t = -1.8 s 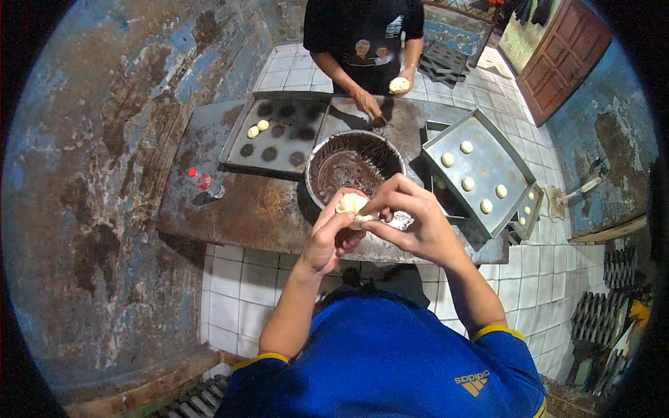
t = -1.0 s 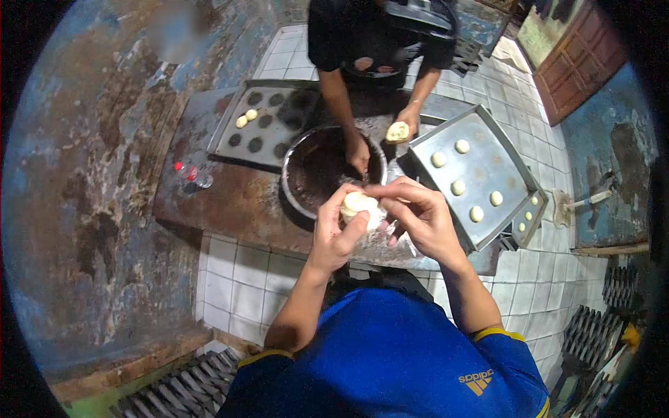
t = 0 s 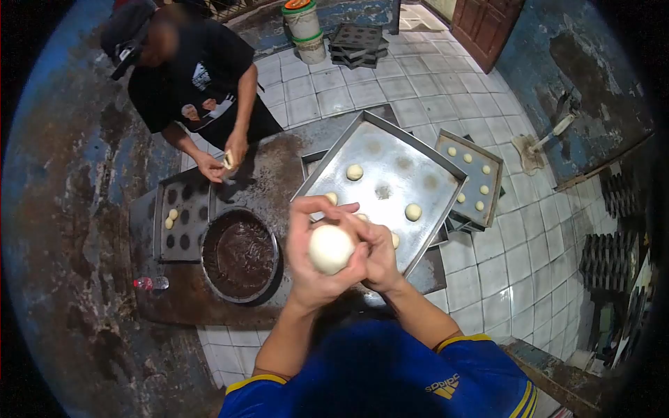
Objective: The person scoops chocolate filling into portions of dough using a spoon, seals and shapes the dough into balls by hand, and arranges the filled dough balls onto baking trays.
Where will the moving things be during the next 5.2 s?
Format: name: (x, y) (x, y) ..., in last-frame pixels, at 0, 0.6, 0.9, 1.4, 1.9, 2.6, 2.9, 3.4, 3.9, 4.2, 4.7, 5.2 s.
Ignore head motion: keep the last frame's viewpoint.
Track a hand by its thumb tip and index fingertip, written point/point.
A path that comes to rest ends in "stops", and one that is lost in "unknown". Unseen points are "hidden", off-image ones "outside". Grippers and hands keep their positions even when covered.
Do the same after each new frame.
pale dough ball: (330, 249) (375, 215) (385, 189) stops
pale dough ball: (169, 223) (169, 223) (169, 223) (169, 223) (169, 223) (169, 221) (179, 211) (197, 252) (280, 254) (287, 257) (281, 276) (297, 281)
left hand: (367, 246)/(332, 207) (389, 214)/(375, 194) (364, 205)/(341, 169) (284, 322)/(260, 306) (239, 325)/(224, 317) (169, 227)/(160, 219) (172, 215)/(169, 208) (172, 251)/(178, 240) (247, 254)/(262, 247) (240, 248)/(273, 248) (236, 263)/(264, 274) (260, 277)/(273, 275)
right hand: (345, 250)/(332, 223) (372, 216)/(373, 195) (380, 191)/(381, 181) (381, 167)/(385, 162) (390, 175)/(387, 176) (342, 306)/(345, 310) (327, 307)/(332, 309) (225, 257)/(229, 250) (270, 262)/(269, 250) (280, 267)/(280, 253) (271, 298)/(271, 282) (272, 265)/(279, 273)

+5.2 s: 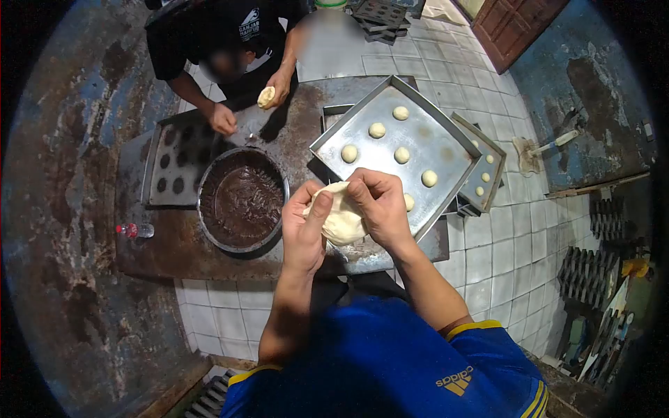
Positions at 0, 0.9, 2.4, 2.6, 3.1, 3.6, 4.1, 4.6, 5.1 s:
pale dough ball: (341, 216) (219, 261) (185, 276) (186, 274) (198, 251) (242, 246) (301, 231) (333, 214) (349, 211)
metal spoon: hidden hidden (247, 231) (241, 234) (225, 245) (310, 245) (342, 257) stops
left hand: (320, 196)/(329, 200) (231, 269)/(210, 248) (194, 275)/(177, 271) (195, 273)/(178, 269) (202, 248)/(192, 240) (255, 244)/(248, 240) (316, 252)/(307, 216) (323, 209)/(332, 194) (353, 198)/(352, 185)
right hand: (343, 181)/(341, 196) (336, 246)/(337, 240) (232, 233)/(232, 223) (226, 232)/(224, 231) (218, 252)/(192, 244) (296, 254)/(299, 241) (307, 230)/(301, 218) (342, 223)/(330, 199) (360, 224)/(346, 186)

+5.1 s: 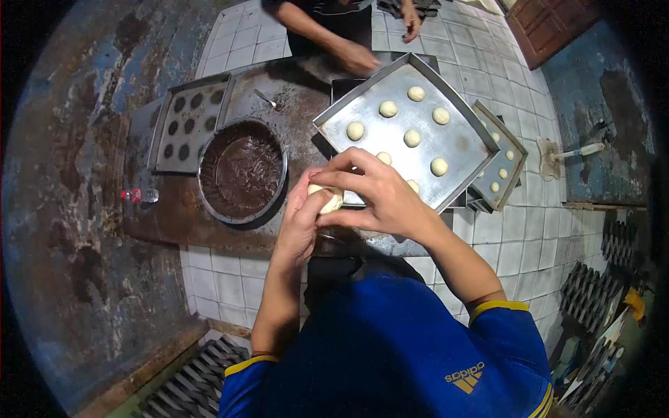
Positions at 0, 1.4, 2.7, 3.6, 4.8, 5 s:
pale dough ball: (326, 198) (472, 137) hidden hidden hidden hidden
left hand: (329, 185)/(332, 169) (472, 146)/(472, 121) (335, 208)/(319, 189) (430, 254)/(430, 245) (469, 327)/(473, 321) (486, 337)/(489, 332)
right hand: (331, 215)/(315, 172) (469, 138)/(474, 122) (452, 130)/(468, 121) (387, 363)/(387, 361) (405, 373)/(408, 375) outside

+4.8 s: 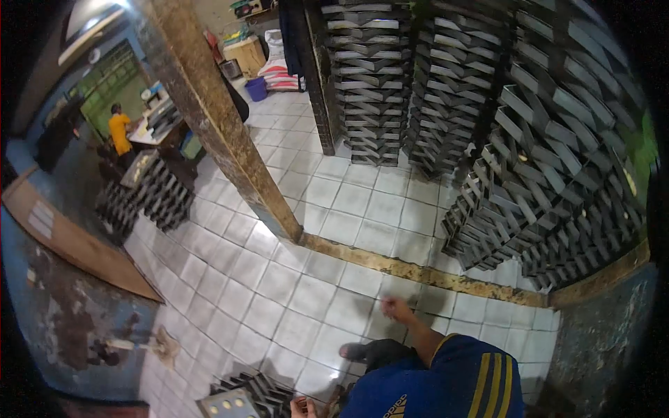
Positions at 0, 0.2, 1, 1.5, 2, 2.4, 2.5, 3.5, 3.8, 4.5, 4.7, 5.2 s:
left hand: (309, 401)/(303, 400) (293, 408)/(289, 405) outside outside outside unknown
right hand: (384, 307)/(381, 301) (411, 182)/(425, 157) outside outside outside unknown

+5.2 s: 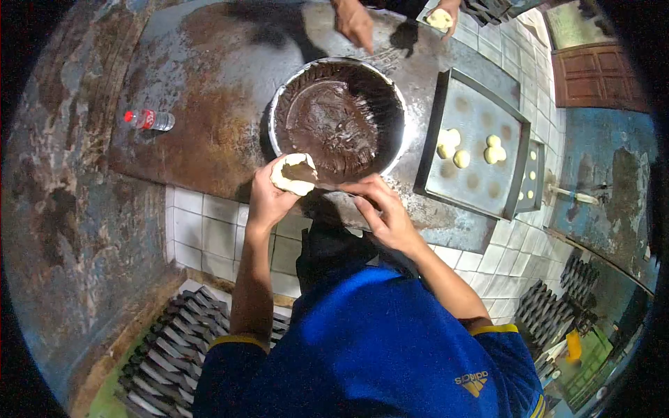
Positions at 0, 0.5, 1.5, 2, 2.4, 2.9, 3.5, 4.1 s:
pale dough ball: (295, 173) (396, 206) (512, 239) (517, 242) (527, 223) (554, 232) (522, 209) (473, 182)
metal spoon: (328, 189) hidden hidden hidden hidden hidden (398, 220) (398, 220)
left hand: (309, 182)/(301, 160) (420, 227)/(418, 204) (524, 247)/(526, 228) (536, 242)/(531, 222) (555, 236)/(552, 217) (583, 249)/(590, 225) (532, 215)/(532, 195) (537, 268)/(542, 238)
right hand: (361, 201)/(348, 188) (438, 246)/(449, 191) (534, 259)/(541, 243) (532, 269)/(547, 246) (548, 241)/(538, 222) (570, 252)/(568, 230) (543, 226)/(545, 204) (476, 186)/(485, 166)

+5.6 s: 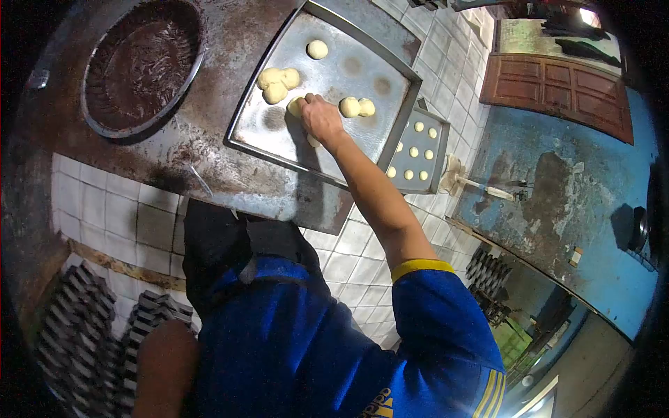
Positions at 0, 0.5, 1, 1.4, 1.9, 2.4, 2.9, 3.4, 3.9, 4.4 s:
pale dough ball: hidden (248, 149) (147, 116) (76, 117) (92, 162) (62, 169) (51, 171) (54, 146) (53, 120) (78, 143)
metal spoon: (201, 180) (201, 180) (201, 180) (201, 180) (206, 163) (136, 102) (155, 107) (67, 126) (96, 137) hidden

